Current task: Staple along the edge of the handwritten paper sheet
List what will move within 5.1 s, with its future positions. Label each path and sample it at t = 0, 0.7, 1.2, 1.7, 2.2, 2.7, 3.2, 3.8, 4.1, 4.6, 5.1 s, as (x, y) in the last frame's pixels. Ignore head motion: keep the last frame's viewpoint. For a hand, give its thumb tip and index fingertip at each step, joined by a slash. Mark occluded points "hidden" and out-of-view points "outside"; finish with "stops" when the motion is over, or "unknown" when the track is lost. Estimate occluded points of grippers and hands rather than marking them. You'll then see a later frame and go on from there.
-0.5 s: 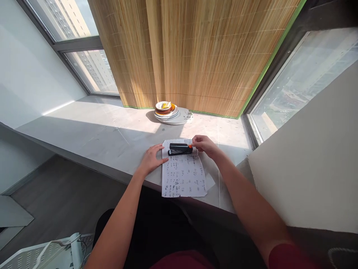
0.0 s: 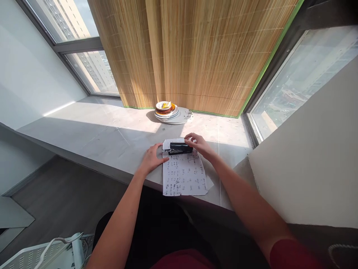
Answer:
black stapler with orange button: (181, 148) (171, 148) (177, 148) (174, 147) (179, 150) stops
small strip of staples: hidden (155, 151) (159, 151) (165, 151) (181, 143) (192, 138) (201, 134) stops
left hand: (168, 157)/(164, 145) (153, 147)/(158, 142) (163, 147)/(162, 146) (171, 146)/(171, 147) (158, 132)/(162, 129) (157, 139)/(162, 139) (159, 143)/(162, 142) (166, 148)/(168, 146) stops
right hand: (184, 144)/(185, 141) (176, 152)/(168, 152) (174, 150)/(175, 145) (174, 149)/(169, 146) (199, 137)/(198, 139) (205, 131)/(200, 129) (179, 148)/(173, 144) stops

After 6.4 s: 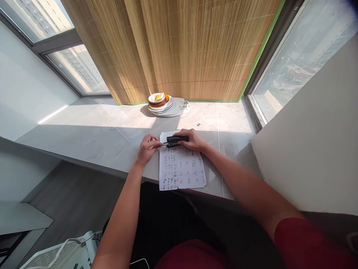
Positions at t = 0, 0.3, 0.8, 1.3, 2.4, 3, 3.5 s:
black stapler with orange button: (177, 140) (177, 145) (217, 133) (216, 152) (207, 154) stops
left hand: (161, 144)/(163, 145) (167, 146)/(163, 145) (181, 157)/(186, 151) (185, 167)/(194, 158) (190, 169)/(201, 155) unknown
right hand: (177, 143)/(172, 138) (174, 148)/(169, 143) (210, 134)/(208, 129) (207, 151)/(201, 145) (202, 153)/(187, 147) (200, 153)/(186, 148) (203, 156)/(185, 149)

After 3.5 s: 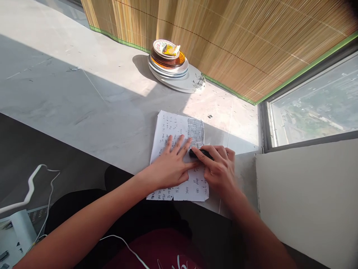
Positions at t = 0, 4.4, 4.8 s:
black stapler with orange button: (202, 154) (171, 142) (171, 142)
right hand: (208, 161)/(190, 147) (161, 121)/(159, 108) (174, 118)/(169, 114)

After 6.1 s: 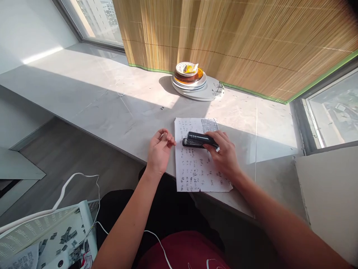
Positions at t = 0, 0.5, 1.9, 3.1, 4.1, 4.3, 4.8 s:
left hand: (170, 133)/(167, 132) (170, 128)/(174, 137) (166, 128)/(175, 148) (163, 131)/(177, 149) (187, 139)/(187, 154) (185, 141)/(186, 135) (186, 152)/(183, 135)
right hand: (206, 143)/(202, 137) (205, 145)/(202, 135) (180, 179)/(168, 163) (185, 183)/(179, 160) (206, 156)/(199, 155) (233, 132)/(227, 136) (219, 138)/(227, 151)

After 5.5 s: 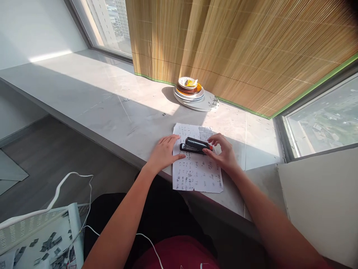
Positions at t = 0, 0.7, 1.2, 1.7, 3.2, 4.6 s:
left hand: (184, 155)/(181, 138) (183, 154)/(181, 138) (183, 154)/(179, 136) (163, 130)/(171, 128) (209, 164)/(201, 153) (170, 130)/(174, 127)
right hand: (204, 147)/(207, 144) (203, 147)/(210, 151) (201, 148)/(204, 142) (202, 154)/(195, 151) (197, 165)/(193, 162) (217, 125)/(215, 122)

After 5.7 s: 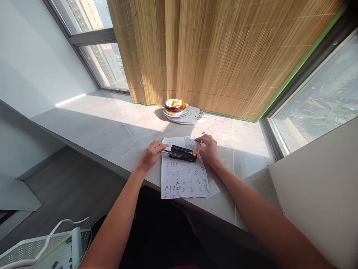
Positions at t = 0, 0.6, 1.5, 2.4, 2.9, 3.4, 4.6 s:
black stapler with orange button: (183, 153) (183, 153) (183, 153) (188, 149) (186, 153) (180, 157) (218, 159)
left hand: (164, 148)/(170, 146) (166, 149)/(168, 149) (169, 152)/(168, 150) (168, 153)/(170, 152) (165, 154)/(170, 154) (169, 157)/(166, 153) (187, 174)/(202, 168)
right hand: (199, 142)/(194, 142) (199, 142)/(194, 142) (200, 143)/(194, 142) (188, 152)/(185, 145) (187, 154)/(184, 147) (182, 159)/(179, 151) (214, 161)/(212, 153)

